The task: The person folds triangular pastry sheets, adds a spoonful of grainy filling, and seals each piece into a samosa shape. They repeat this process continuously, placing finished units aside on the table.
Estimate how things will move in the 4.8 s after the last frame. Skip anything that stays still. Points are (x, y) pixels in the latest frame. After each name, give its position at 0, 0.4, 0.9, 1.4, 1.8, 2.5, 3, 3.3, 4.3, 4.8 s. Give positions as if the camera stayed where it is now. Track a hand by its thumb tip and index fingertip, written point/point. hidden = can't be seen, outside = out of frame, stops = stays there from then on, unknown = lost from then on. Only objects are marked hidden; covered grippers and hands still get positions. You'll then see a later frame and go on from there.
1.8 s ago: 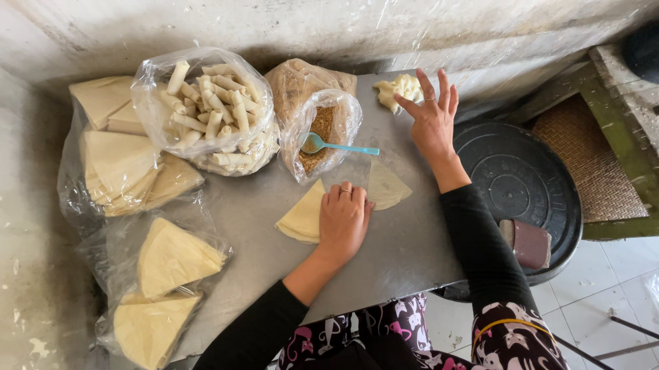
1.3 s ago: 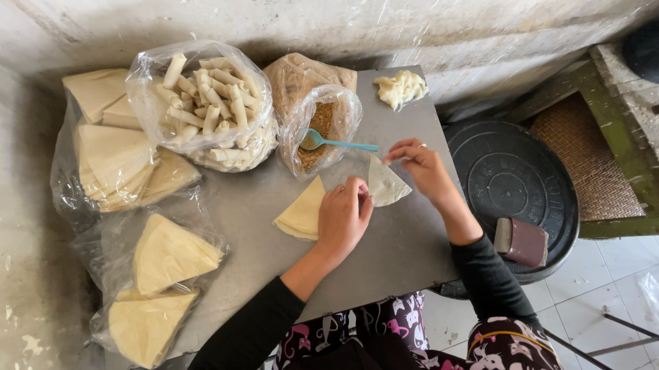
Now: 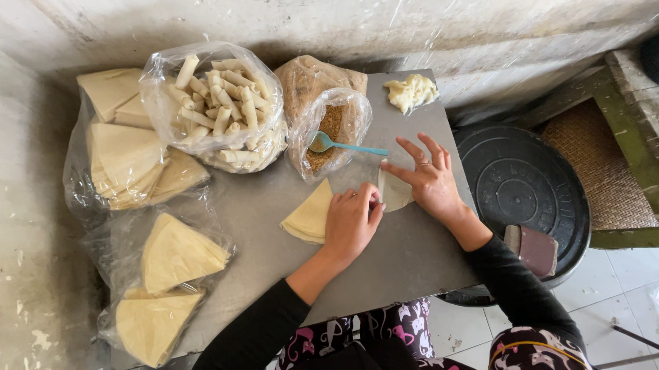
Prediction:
left hand: (383, 206)/(375, 200) (383, 206)/(377, 200) (383, 207)/(377, 201) (385, 207)/(379, 203) (385, 207)/(379, 203) (385, 207)/(379, 204) (385, 207)/(379, 204) (385, 207)/(376, 200) (307, 184)/(292, 180) (316, 176)/(307, 184)
right hand: (418, 170)/(384, 165) (414, 178)/(386, 177) (414, 174)/(385, 164) (417, 172)/(387, 164) (416, 171)/(389, 164) (420, 174)/(394, 174) (414, 178)/(389, 175) (413, 177)/(385, 177) (317, 233)/(304, 212) (337, 203)/(338, 176)

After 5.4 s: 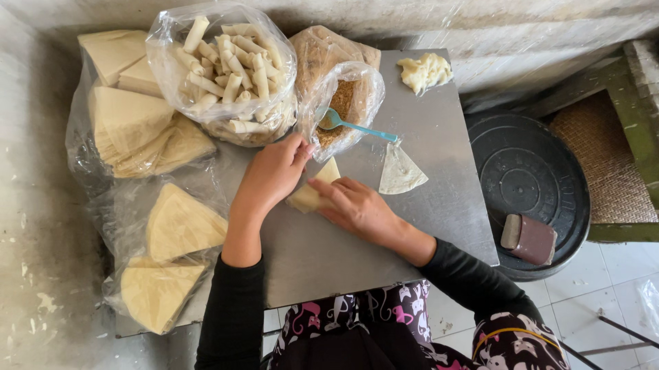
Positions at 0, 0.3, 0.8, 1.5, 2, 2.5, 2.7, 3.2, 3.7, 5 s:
small thin pastry sheet: hidden hidden hidden hidden hidden hidden hidden (331, 183) (359, 167) (400, 163)
small stack of triangular pastry sheets: (314, 189) (341, 167) (353, 162) (328, 193) stops
left hand: (310, 146)/(301, 152) (312, 167)/(298, 166) (321, 177)/(309, 168) (330, 171)/(305, 184) (325, 166)/(302, 178) (318, 164)/(303, 172) (317, 163)/(303, 172) (324, 160)/(303, 175) (361, 170)/(346, 163) (389, 178)/(378, 161)
right hand: (322, 209)/(319, 174) (357, 165)/(363, 137) (367, 164)/(379, 129) (345, 186)/(341, 155) (344, 197)/(340, 166) (333, 209)/(323, 179) (336, 214)/(320, 179) (345, 192)/(341, 156) (380, 156)/(378, 128) (395, 170)/(410, 140)

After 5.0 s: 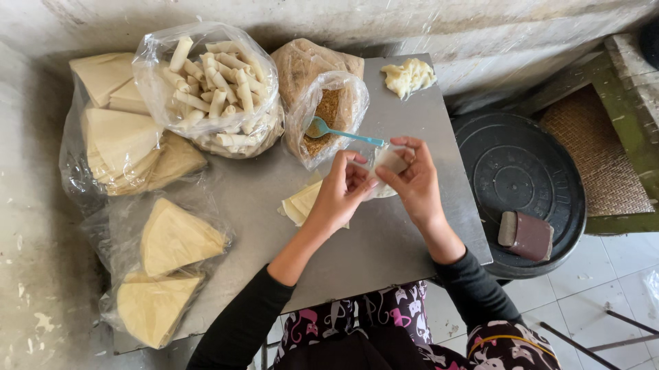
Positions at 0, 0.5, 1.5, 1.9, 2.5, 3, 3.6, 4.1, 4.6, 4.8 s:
blue plastic spoon: (341, 134) (341, 134) (340, 136) (350, 133) (412, 176) (406, 180) (383, 135) (339, 125) stops
small thin pastry sheet: (385, 164) (389, 182) stops
left hand: (376, 180)/(365, 164) (373, 189)/(369, 180) (376, 186)/(370, 182) (380, 186)/(369, 177) stops
right hand: (381, 172)/(395, 142) (396, 173)/(410, 146) (362, 140)/(374, 117) (384, 139)/(397, 117) (441, 185)/(455, 167) (442, 190)/(457, 182) (418, 145)/(428, 137) (412, 149)/(397, 135) (432, 168)/(402, 172) (418, 178)/(406, 171)

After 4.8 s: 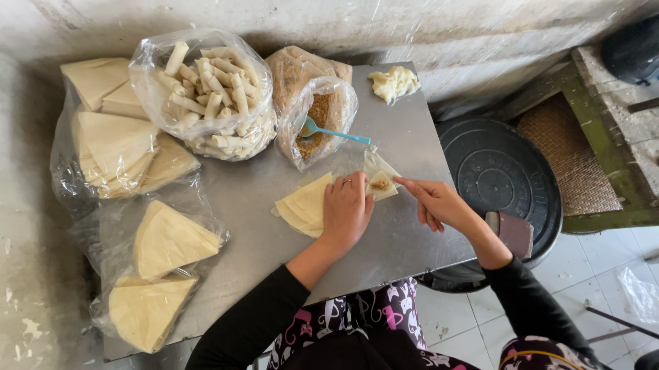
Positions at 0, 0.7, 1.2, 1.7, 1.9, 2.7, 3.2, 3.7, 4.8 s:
thin pastry wrapper: (380, 176) (387, 172) (388, 168) (390, 169) (390, 169) (392, 170) (389, 166) (388, 165) (382, 159)
left hand: (372, 197)/(366, 181) (374, 196)/(369, 177) (384, 206)/(378, 177) (380, 192)/(377, 191) (377, 181)/(372, 180) (375, 195)/(374, 180) (379, 176)/(369, 178) (376, 176)/(372, 174) (384, 176)/(381, 165)
right hand: (409, 183)/(398, 177) (400, 180)/(410, 167) (397, 182)/(408, 161) (399, 194)/(395, 179) (395, 188)/(394, 171) (395, 193)/(395, 178) (388, 174)/(392, 171) (394, 178)/(387, 169) (396, 169)/(374, 145)

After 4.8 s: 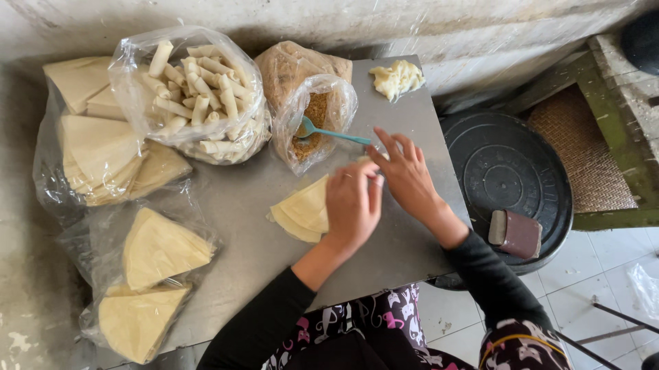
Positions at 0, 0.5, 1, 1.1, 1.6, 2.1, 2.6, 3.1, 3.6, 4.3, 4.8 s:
thin pastry wrapper: (375, 164) (365, 148) (359, 73) (236, 62) hidden hidden hidden hidden hidden hidden hidden
thin triangular pastry wrapper: hidden (336, 209) (336, 209) (336, 209) (325, 215) (371, 169) (387, 168) (388, 178) (392, 173) stops
left hand: (379, 179)/(375, 169) (411, 220)/(414, 207) (416, 249)/(412, 240) (415, 249)/(408, 243) (421, 272)/(410, 257) (421, 245)/(404, 241) (369, 179)/(365, 165) (371, 185)/(376, 169) (378, 173)/(370, 159) (394, 175)/(376, 153) (379, 172)/(375, 156)
right hand: (394, 170)/(370, 145) (377, 153)/(367, 136) (370, 94)/(381, 88) (274, 96)/(276, 85) (318, 223)/(313, 214) (387, 157)/(381, 150) (394, 192)/(394, 173) (395, 177)/(402, 159) (395, 177)/(413, 148) stops

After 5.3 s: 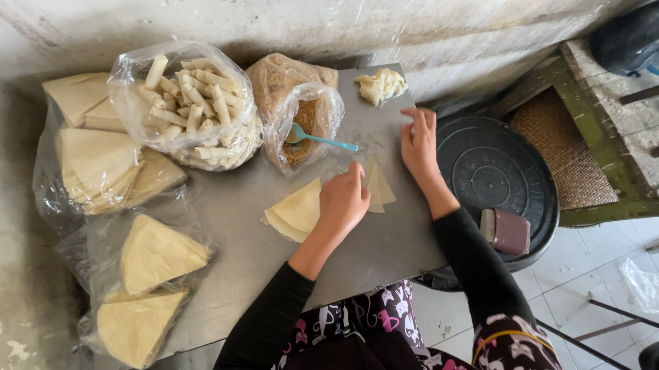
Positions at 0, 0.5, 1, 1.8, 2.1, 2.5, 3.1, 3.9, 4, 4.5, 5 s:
right hand: (405, 126)/(403, 111) (409, 110)/(389, 92) (409, 111)/(389, 98) (399, 163)/(378, 156) (394, 176)/(373, 160) (405, 165)/(378, 153) (401, 169)/(377, 164) (394, 178)/(372, 170) (400, 174)/(376, 165) (407, 170)/(385, 164) (407, 174)/(381, 156)

